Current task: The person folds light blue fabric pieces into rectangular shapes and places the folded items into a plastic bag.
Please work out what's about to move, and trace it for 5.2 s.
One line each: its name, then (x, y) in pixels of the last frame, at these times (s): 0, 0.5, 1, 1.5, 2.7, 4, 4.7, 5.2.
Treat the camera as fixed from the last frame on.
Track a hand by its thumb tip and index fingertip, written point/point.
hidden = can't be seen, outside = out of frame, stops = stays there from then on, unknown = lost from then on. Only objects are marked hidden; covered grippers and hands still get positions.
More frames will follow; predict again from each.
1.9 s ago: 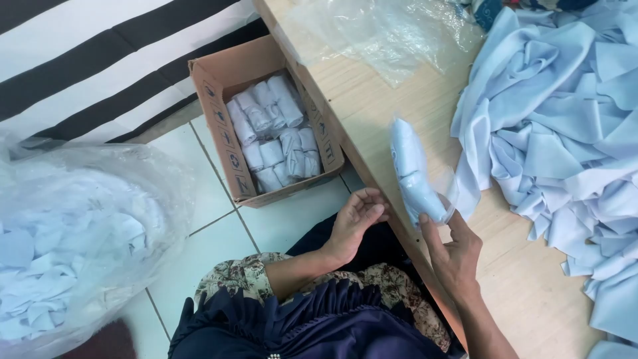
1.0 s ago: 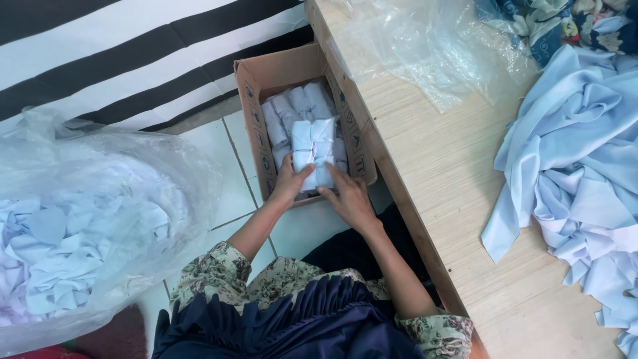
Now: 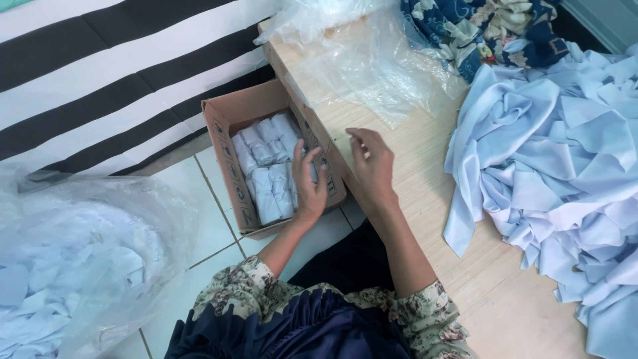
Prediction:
flared light blue fabric piece: hidden hidden hidden hidden (496, 258) (474, 280) (479, 290) (486, 302)
long light blue fabric piece: hidden hidden hidden hidden hidden hidden (516, 214) (502, 251)
left hand: (321, 164)/(319, 147) (405, 159)/(401, 138) (410, 159)/(403, 132) (406, 144)/(399, 114) (433, 199)/(446, 195) (434, 216)/(433, 210) (497, 204)/(499, 211) (506, 300)/(517, 304)
right hand: (353, 140)/(347, 129) (427, 126)/(433, 106) (410, 195)/(406, 184) (506, 235)/(500, 215) (596, 348)/(591, 340) (527, 322)/(513, 301) (527, 322)/(513, 303) (503, 308)/(522, 280)

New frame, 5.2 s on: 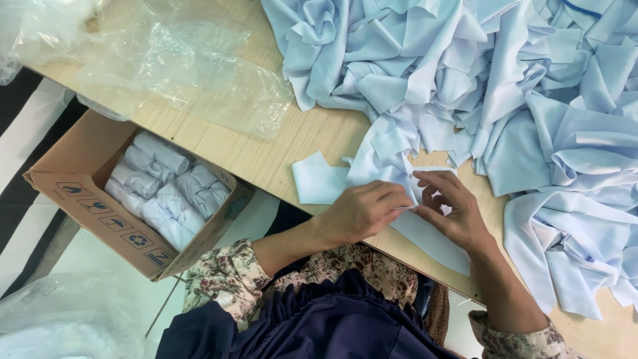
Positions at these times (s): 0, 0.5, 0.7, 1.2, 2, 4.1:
long light blue fabric piece: (384, 160) (482, 173) (504, 173) (565, 163) (578, 196) (444, 206)
left hand: (401, 206)/(410, 204) (402, 174)/(409, 159) (406, 175)/(414, 162) (413, 150)/(422, 119) (478, 154)/(477, 153) (320, 246)/(319, 233)
right hand: (413, 209)/(415, 175) (522, 161)/(517, 176) (566, 159)/(555, 147) outside outside (562, 181)/(575, 160)

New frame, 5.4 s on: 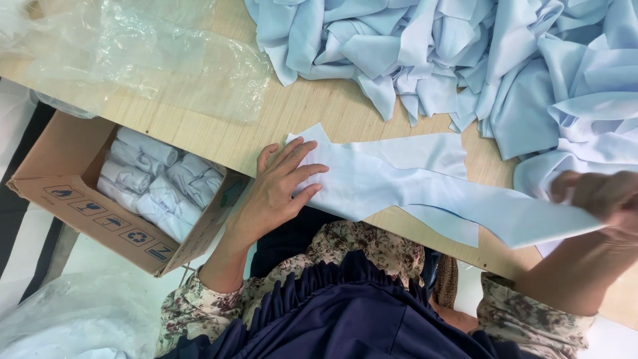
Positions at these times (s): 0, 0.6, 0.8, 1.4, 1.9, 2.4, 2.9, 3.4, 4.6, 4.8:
long light blue fabric piece: (439, 191) (390, 190) (394, 197) (393, 204) (386, 195) (389, 192) (383, 189) (370, 187) (375, 180) (373, 181)
left hand: (320, 187)/(324, 173) (400, 225)/(400, 193) (395, 223)/(392, 213) (371, 240)/(366, 234) (358, 222)/(324, 235) (381, 178)/(371, 175) (352, 192)/(343, 185) (336, 167)/(330, 151) (312, 160)/(314, 146) (315, 178)/(316, 166)

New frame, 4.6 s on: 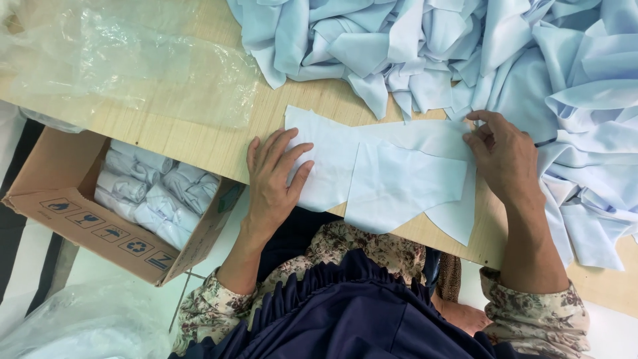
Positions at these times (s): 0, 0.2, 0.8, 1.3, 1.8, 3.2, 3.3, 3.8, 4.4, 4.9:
flared light blue fabric piece: (409, 137) (406, 136) (404, 138) (404, 138) (404, 138) (404, 138) (404, 138) (392, 140) (395, 138) (398, 137)
long light blue fabric piece: (374, 179) (372, 180) (373, 181) (380, 180) (383, 181) (373, 197) stops
left hand: (309, 162)/(310, 148) (313, 181)/(313, 168) (346, 207)/(342, 197) (350, 211)/(347, 200) (334, 204)/(336, 198) (320, 178)/(314, 177) (319, 180)/(314, 180) (326, 156)/(320, 149) (326, 156)/(326, 152) (330, 173)/(337, 167)
right hand: (471, 137)/(470, 120) (476, 135)/(473, 114) (447, 152)/(448, 141) (466, 173)/(453, 156) (468, 170)/(459, 154) (337, 167)/(323, 149) (335, 169)/(326, 162) (339, 190)/(337, 183) (344, 213)/(348, 212) (344, 205)/(341, 199)

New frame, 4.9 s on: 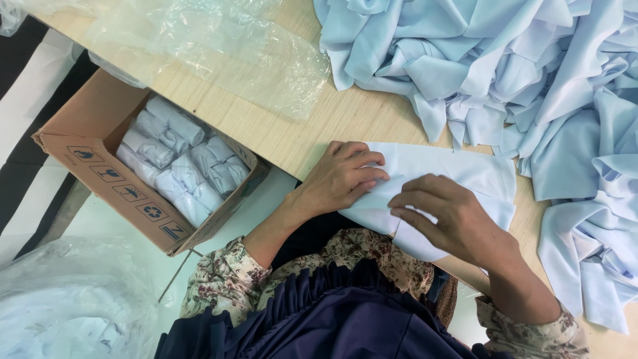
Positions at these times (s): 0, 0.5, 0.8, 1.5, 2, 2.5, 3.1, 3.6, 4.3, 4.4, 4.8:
flared light blue fabric piece: (437, 162) (435, 164) (435, 164) (435, 164) (435, 164) (441, 176) (433, 174) stops
long light blue fabric piece: (417, 210) (418, 208) (417, 200) (425, 207) (427, 210) (428, 214) (437, 206) (434, 204) (426, 199) stops
left hand: (375, 181)/(382, 177) (373, 168)/(377, 138) (351, 157)/(364, 140) (361, 231)/(373, 215) (360, 217)/(369, 216) (365, 218)/(365, 215) (383, 181)/(379, 174) (376, 166)/(376, 162) (373, 196)/(375, 168) (371, 190)/(373, 171) (365, 173)/(366, 155)
right hand: (394, 214)/(391, 208) (391, 146)/(387, 141) (430, 139)/(420, 134) (491, 273)/(495, 258) (466, 279)/(478, 262) (484, 278)/(485, 273) (511, 223)/(509, 218) (516, 215)/(522, 208) (446, 224)/(447, 213) (449, 220)/(449, 212) (475, 209)/(463, 198)

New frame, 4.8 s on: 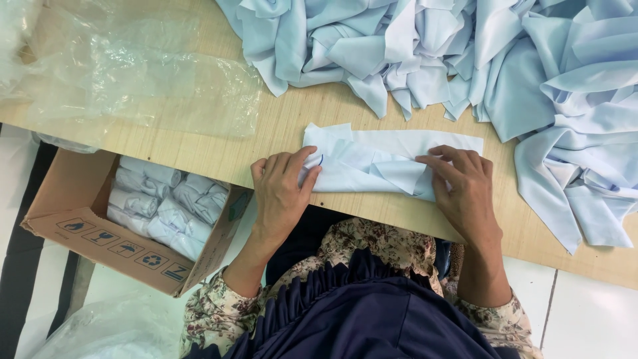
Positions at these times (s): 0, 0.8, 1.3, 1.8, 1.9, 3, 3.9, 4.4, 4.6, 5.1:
flared light blue fabric piece: (394, 145) (394, 156) (392, 161) (392, 168) (392, 169) (390, 181) (394, 186) (388, 188) (390, 187) (377, 185)
long light blue fabric piece: (389, 172) (400, 173) (399, 172) (399, 181) (399, 183) hidden hidden hidden hidden hidden
left hand: (319, 167)/(313, 151) (322, 140)/(321, 135) (322, 140)/(329, 137) (316, 155)/(327, 156) (316, 155)/(326, 157) (331, 173)/(322, 174) (417, 192)/(417, 182) (412, 186)/(440, 175) (412, 187)/(445, 184) (416, 187)/(443, 186)
right hand: (438, 170)/(423, 162) (470, 151)/(471, 147) (480, 153)/(475, 143) (487, 172)/(477, 173) (490, 175)/(480, 176) (453, 188)/(467, 192) (492, 184)/(485, 175) (475, 189)/(489, 177) (475, 191)/(488, 181) (460, 191)/(465, 183)

